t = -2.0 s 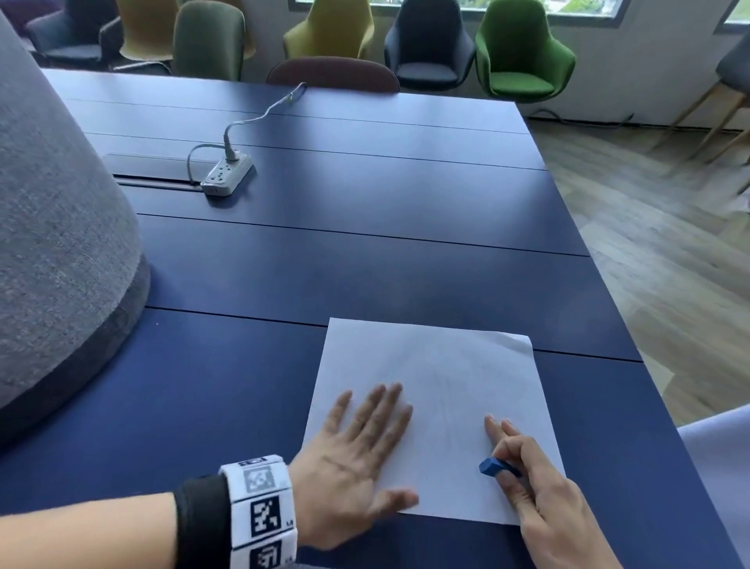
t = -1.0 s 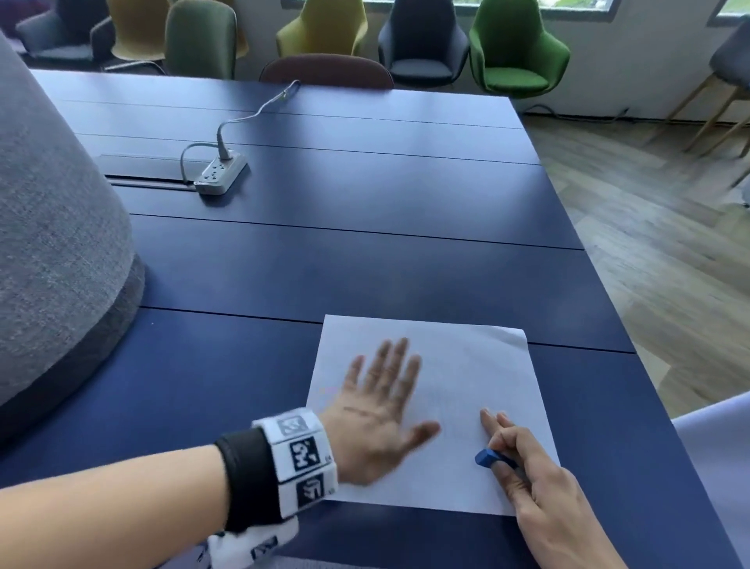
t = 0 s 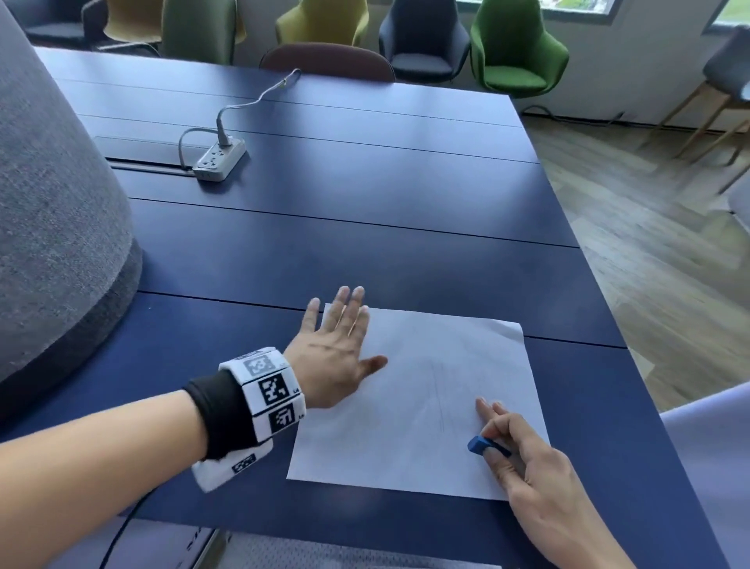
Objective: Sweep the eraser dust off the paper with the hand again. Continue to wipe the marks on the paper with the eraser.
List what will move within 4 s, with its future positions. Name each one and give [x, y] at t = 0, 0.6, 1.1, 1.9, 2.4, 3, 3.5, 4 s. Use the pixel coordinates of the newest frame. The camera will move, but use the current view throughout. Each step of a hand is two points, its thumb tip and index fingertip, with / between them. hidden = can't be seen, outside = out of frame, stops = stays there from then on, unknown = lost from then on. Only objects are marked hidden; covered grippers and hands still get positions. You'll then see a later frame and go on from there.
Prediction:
small blue eraser: [480, 445] [436, 329] [417, 330] [417, 320] [423, 349] [424, 343] [431, 326] [438, 338]
left hand: [385, 355]/[364, 305] [405, 382]/[402, 325] [403, 382]/[406, 309] stops
right hand: [484, 456]/[480, 455] [439, 332]/[435, 326] [422, 328]/[416, 325] [422, 320]/[414, 317] [430, 343]/[418, 341] [430, 339]/[418, 337] [438, 325]/[425, 325] [446, 337]/[434, 337]

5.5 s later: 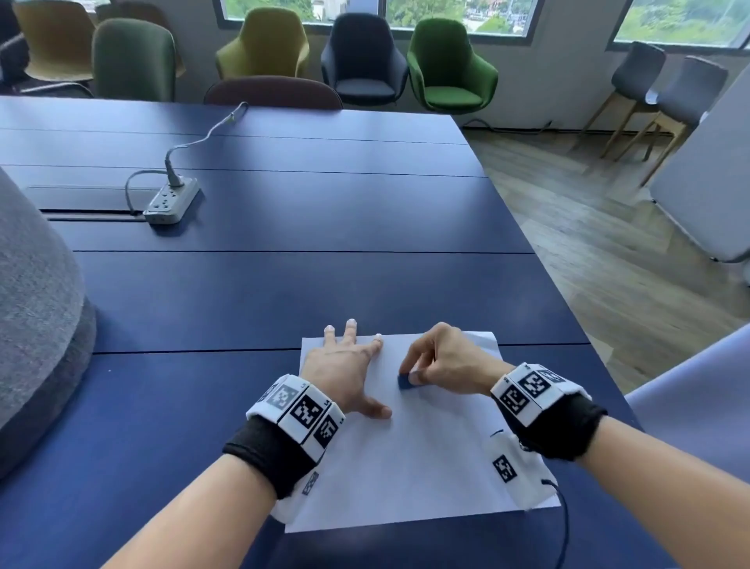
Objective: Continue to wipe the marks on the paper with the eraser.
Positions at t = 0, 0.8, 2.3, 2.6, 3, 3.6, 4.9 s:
small blue eraser: [405, 381] [419, 430] [425, 376] [430, 395] [440, 420] [431, 443] [429, 478]
right hand: [414, 379]/[404, 378] [429, 423]/[413, 426] [434, 373]/[421, 371] [442, 393]/[428, 392] [449, 413]/[436, 415] [443, 442]/[430, 443] [440, 475]/[423, 475]

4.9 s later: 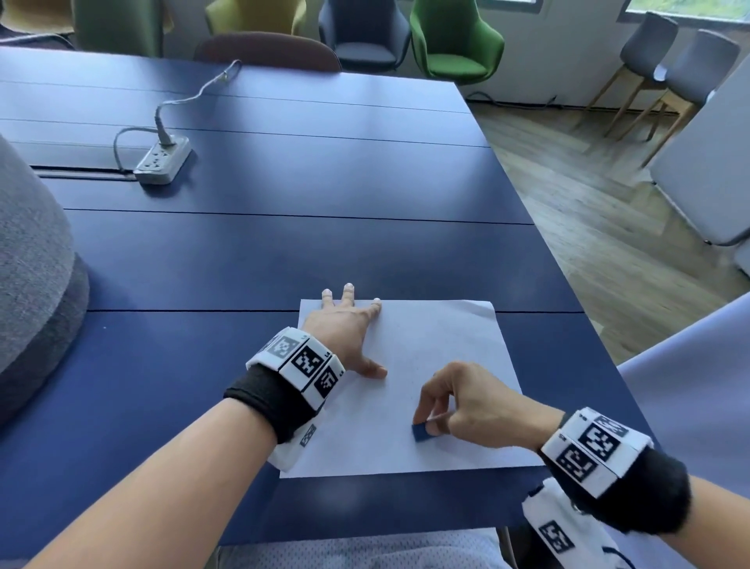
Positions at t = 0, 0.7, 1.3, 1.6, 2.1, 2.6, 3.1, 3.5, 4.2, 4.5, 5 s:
small blue eraser: [422, 432] [419, 331] [421, 389] [425, 404] [436, 385] [445, 419] [426, 339] [428, 346] [435, 421] [454, 359] [429, 318]
left hand: [383, 376]/[378, 297] [384, 375]/[388, 298] [384, 375]/[388, 297] [384, 376]/[388, 298] [384, 375]/[387, 298] [383, 374]/[387, 298] [384, 375]/[388, 298] [382, 374]/[388, 298] [383, 376]/[386, 298] [377, 384]/[382, 306] [374, 388]/[401, 309]
right hand: [433, 429]/[417, 429] [424, 330]/[416, 329] [433, 383]/[415, 384] [438, 395]/[419, 398] [450, 384]/[433, 385] [455, 409]/[438, 413] [434, 340]/[421, 339] [439, 342]/[425, 341] [445, 417]/[430, 417] [461, 359]/[451, 349] [435, 317]/[427, 316]

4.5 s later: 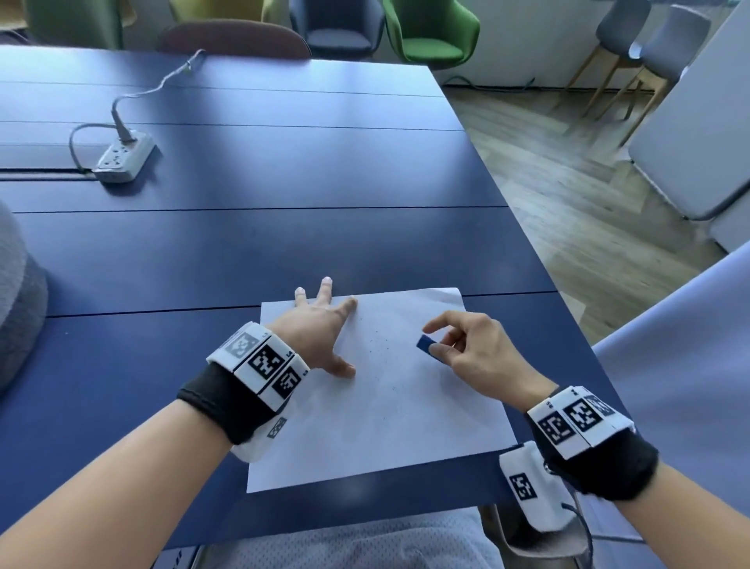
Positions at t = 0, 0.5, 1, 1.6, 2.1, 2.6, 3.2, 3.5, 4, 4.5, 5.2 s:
small blue eraser: [427, 345] [402, 305] [394, 312] [386, 310] [402, 307] [406, 339] [411, 317] [409, 325] [405, 370] [403, 365] [406, 413]
left hand: [351, 375]/[355, 296] [349, 379]/[374, 298] [349, 378]/[377, 296] [352, 376]/[380, 292] [351, 376]/[377, 293] [350, 377]/[376, 293] [347, 383]/[383, 299] stops
right hand: [433, 345]/[424, 335] [407, 304]/[400, 303] [391, 307]/[395, 306] [389, 304]/[389, 303] [409, 305]/[401, 309] [411, 334]/[406, 336] [418, 314]/[410, 315] [419, 323]/[409, 325] [414, 364]/[403, 368] [413, 363]/[400, 367] [420, 401]/[396, 411]

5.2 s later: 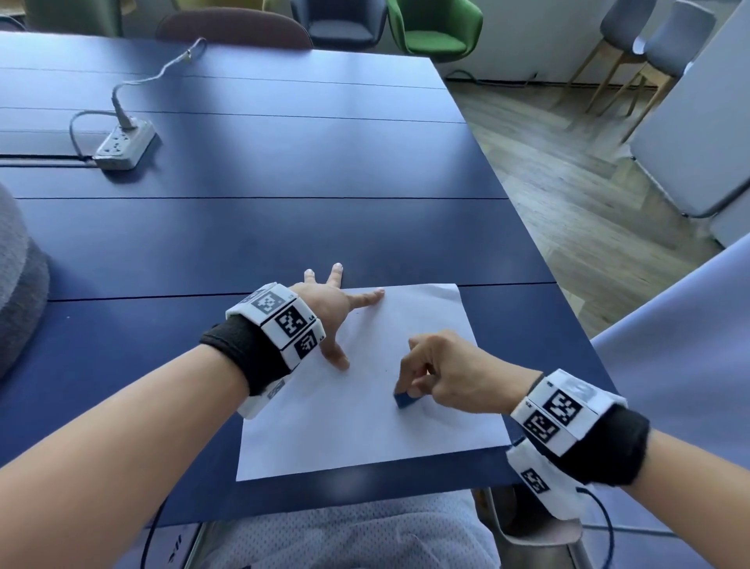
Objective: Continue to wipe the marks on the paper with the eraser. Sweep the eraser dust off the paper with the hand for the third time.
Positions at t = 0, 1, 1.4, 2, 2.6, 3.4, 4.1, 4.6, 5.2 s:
small blue eraser: [404, 399] [406, 378] [430, 373] [473, 376] [470, 380] [465, 382] [460, 391] stops
left hand: [342, 372]/[379, 290] [345, 374]/[380, 289] [344, 371]/[379, 292] [479, 459]/[445, 411] [459, 443]/[435, 390] [341, 424]/[311, 370] [479, 346]/[449, 299] [372, 328]/[323, 291] [363, 351]/[324, 302]
right hand: [419, 387]/[395, 396] [419, 368]/[399, 375] [442, 369]/[429, 367] [477, 379]/[466, 378] [475, 386]/[464, 382] [467, 391]/[459, 389] [461, 394]/[449, 386] [463, 395]/[456, 393] [465, 396]/[456, 397]

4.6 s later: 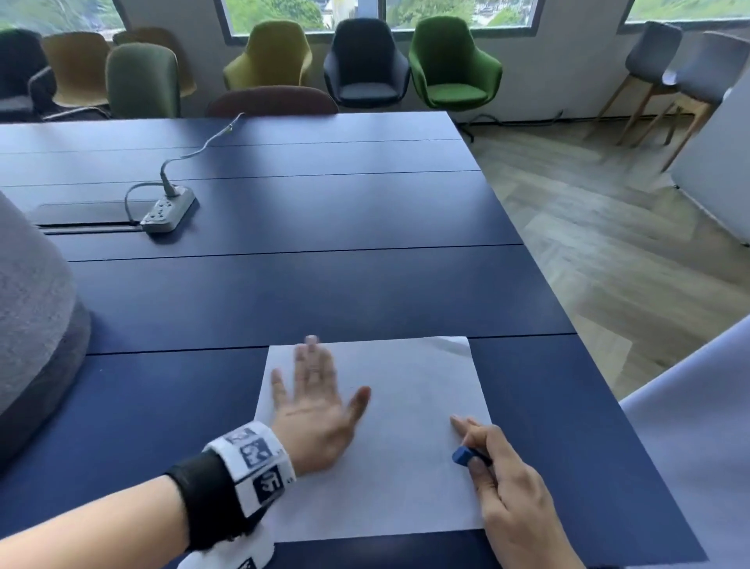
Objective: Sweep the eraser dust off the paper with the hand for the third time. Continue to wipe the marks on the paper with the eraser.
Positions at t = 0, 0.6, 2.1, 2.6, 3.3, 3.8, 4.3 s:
small blue eraser: [464, 455] [465, 455] [445, 359] [428, 367] [418, 356] [420, 375] [421, 361]
left hand: [373, 386]/[328, 346] [357, 414]/[327, 358] [402, 415]/[422, 336] [404, 412]/[422, 332] stops
right hand: [469, 462]/[457, 462] [471, 464]/[457, 466] [447, 362]/[451, 359] [431, 367]/[424, 368] [423, 355]/[415, 354] [426, 370]/[416, 373] [429, 359]/[420, 362]

